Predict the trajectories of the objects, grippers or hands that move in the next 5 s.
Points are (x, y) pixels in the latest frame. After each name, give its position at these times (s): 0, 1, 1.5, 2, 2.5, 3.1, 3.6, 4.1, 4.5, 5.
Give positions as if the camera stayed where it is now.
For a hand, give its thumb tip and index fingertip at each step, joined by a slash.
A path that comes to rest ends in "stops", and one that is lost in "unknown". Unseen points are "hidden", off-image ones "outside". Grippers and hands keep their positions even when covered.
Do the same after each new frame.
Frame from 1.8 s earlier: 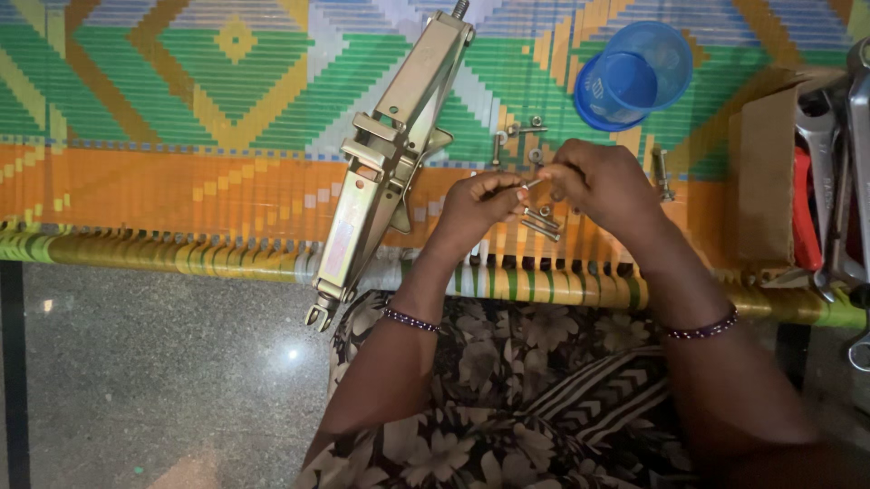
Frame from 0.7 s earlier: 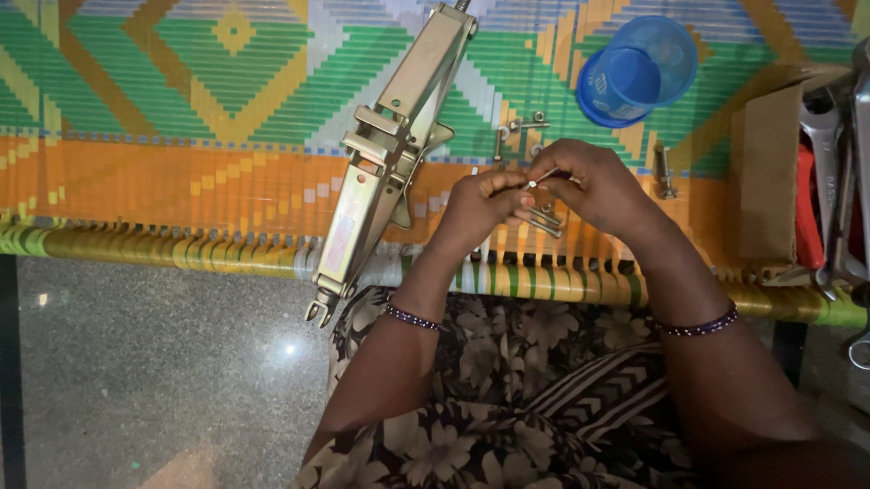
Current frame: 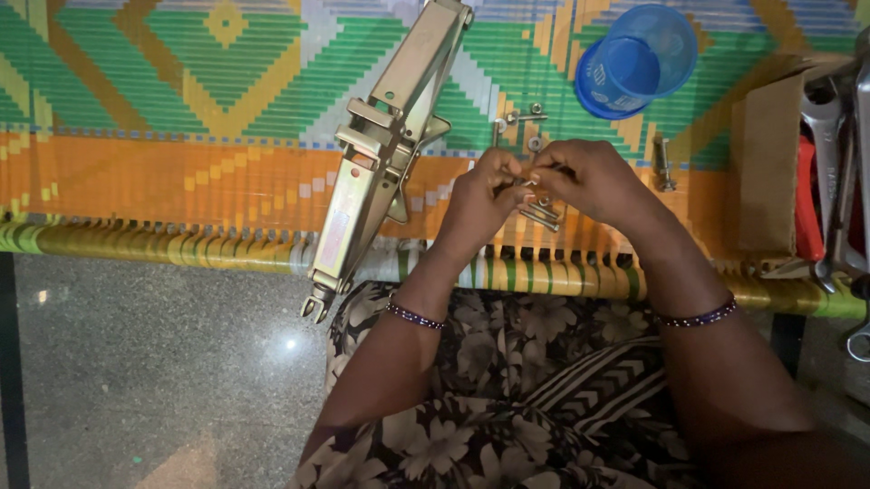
long steel bolt: (531, 181) (540, 175) (537, 172) (529, 172) (544, 172) (535, 172) (538, 172) (540, 170) stops
left hand: (527, 189)/(517, 171) (535, 191)/(533, 162) (528, 180)/(524, 152) (528, 180)/(524, 161) (528, 178)/(527, 160) (533, 180)/(527, 157) (532, 179)/(527, 158) (534, 179)/(526, 159) (535, 180)/(529, 158) (533, 180)/(530, 164)
right hand: (535, 178)/(538, 174) (542, 179)/(540, 152) (542, 175)/(537, 166) (536, 177)/(529, 172) (539, 182)/(536, 166) (540, 171)/(542, 163) (543, 173)/(545, 166) (546, 171)/(548, 165) (546, 158)/(553, 160) (554, 136)/(552, 162)

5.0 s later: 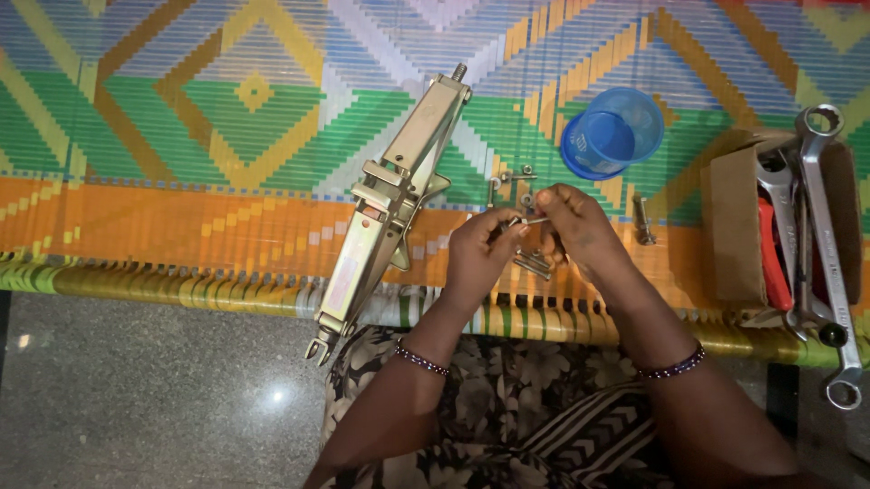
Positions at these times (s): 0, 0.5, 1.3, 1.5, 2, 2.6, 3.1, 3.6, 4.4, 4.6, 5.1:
left hand: (523, 230)/(521, 216) (505, 213)/(518, 222) (510, 219)/(520, 216) (509, 220)/(517, 214) (512, 223)/(511, 206) (523, 229)/(500, 206) (526, 238)/(508, 217) (531, 243)/(513, 222) (506, 222)/(506, 214) (506, 226)/(505, 211) (507, 222)/(496, 208)
right hand: (541, 192)/(540, 215) (534, 220)/(528, 208) (526, 215)/(528, 205) (529, 209)/(524, 215) (542, 195)/(523, 210) (534, 221)/(528, 212) (533, 229)/(527, 216) (534, 236)/(528, 227) (533, 217)/(526, 212) stops

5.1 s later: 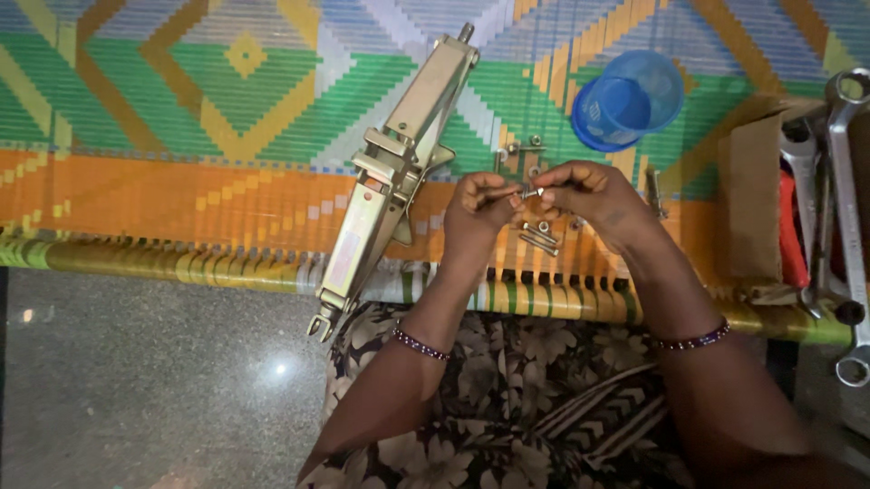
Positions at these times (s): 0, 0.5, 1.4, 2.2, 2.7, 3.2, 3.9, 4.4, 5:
long steel bolt: (534, 193) (536, 196) (550, 199) (540, 187) (553, 185) (540, 195) stops
left hand: (513, 197)/(503, 182) (514, 198)/(499, 186) (514, 195)/(499, 189) (506, 191)/(502, 181) (505, 197)/(515, 189) (511, 203)/(516, 189) (524, 208)/(521, 189) stops

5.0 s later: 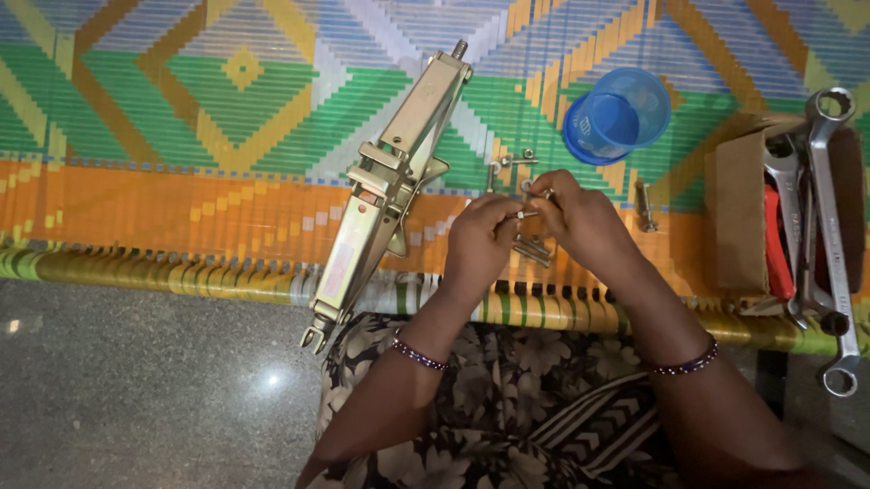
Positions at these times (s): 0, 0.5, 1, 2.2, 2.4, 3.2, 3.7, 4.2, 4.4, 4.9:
long steel bolt: (534, 212) (533, 208) (532, 206) (543, 230) (541, 229) (541, 234) (639, 204) stops
steel hex nut: (521, 215) (517, 211) (515, 213) (535, 245) (533, 253) (539, 254) (636, 222) hidden hidden hidden
left hand: (515, 219)/(518, 203) (516, 218)/(516, 201) (513, 219)/(516, 204) (534, 228)/(547, 238) (527, 225)/(540, 230) (536, 239)/(546, 244) (494, 196)/(501, 188) (463, 190)/(470, 183) (465, 190)/(471, 181) (490, 201)/(496, 190)
right hand: (533, 203)/(539, 184) (540, 215)/(551, 197) (535, 214)/(542, 187) (538, 203)/(546, 198) (548, 203)/(532, 196) (534, 210)/(541, 212) (641, 179)/(638, 183) (612, 194)/(613, 193) (569, 219)/(567, 208) (560, 219)/(562, 205)

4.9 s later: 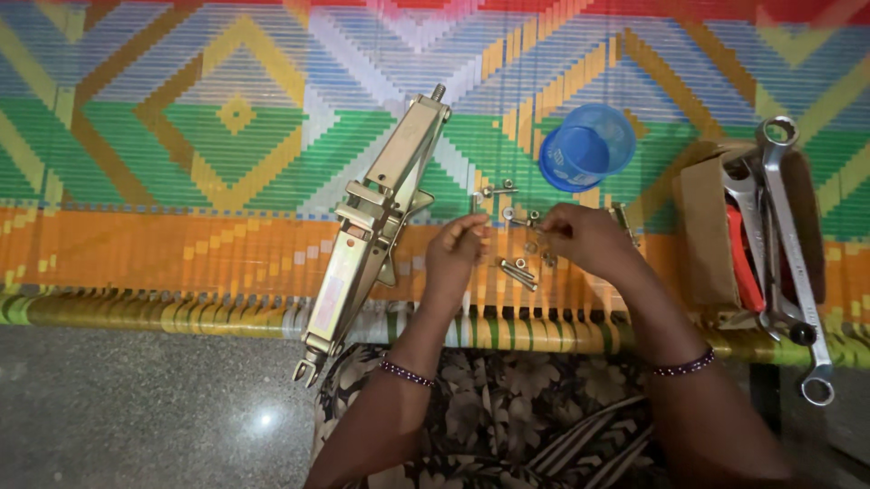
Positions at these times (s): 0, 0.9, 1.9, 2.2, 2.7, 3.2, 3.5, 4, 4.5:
small steel washer: (530, 247) hidden (504, 238) hidden hidden hidden (500, 222) (491, 232) (463, 216)
left hand: (478, 229)/(484, 218) (449, 214)/(453, 206) (498, 244)/(504, 232) (476, 219)/(481, 215) (452, 212)/(453, 200) (487, 243)/(488, 233) (487, 232)/(488, 218) (489, 238)/(492, 224) (465, 216)/(466, 208)
right hand: (545, 243)/(548, 230) (538, 241)/(543, 235) (510, 236)/(508, 231) (521, 213)/(517, 210) (512, 222)/(510, 211) (518, 221)/(518, 217) (508, 220)/(501, 211) (500, 231)/(493, 221) (536, 195)/(525, 180)

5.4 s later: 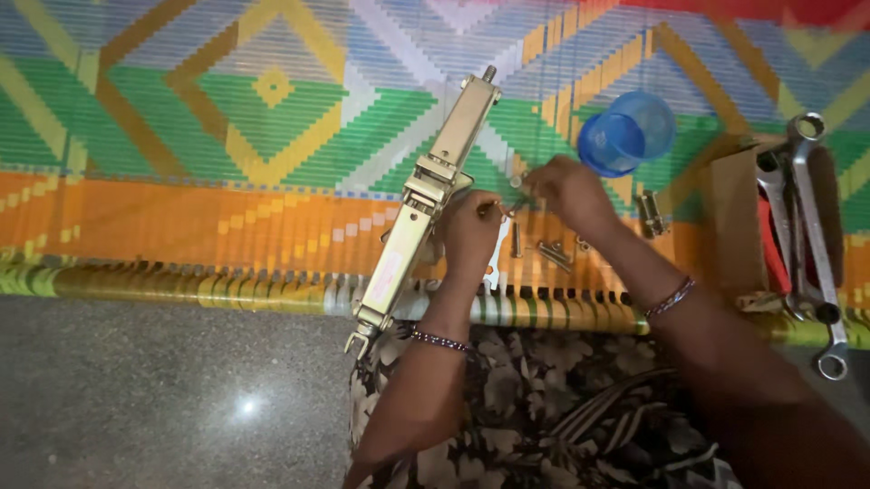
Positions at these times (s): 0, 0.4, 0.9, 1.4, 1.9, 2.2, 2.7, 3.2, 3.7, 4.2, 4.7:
small steel washer: (500, 208) hidden hidden hidden hidden (536, 219) (534, 213) (537, 217) (536, 220) (543, 230) (541, 237)
left hand: (499, 206)/(497, 198) (504, 207)/(505, 197) (508, 209)/(509, 204) (527, 217)/(528, 209) (529, 225)/(533, 221) (528, 226)/(531, 222) (529, 218)/(528, 197) (531, 227)/(528, 217) (536, 229)/(529, 216) (540, 239)/(526, 221) (542, 244)/(530, 225)
right hand: (539, 191)/(531, 184) (542, 234)/(528, 207) (535, 223)/(527, 200) (541, 243)/(539, 220) (562, 212)/(560, 205) (553, 219)/(548, 211) (563, 261)/(546, 245) (565, 214)/(560, 203) (553, 220)/(546, 212) (554, 227)/(543, 218) (547, 226)/(548, 234)

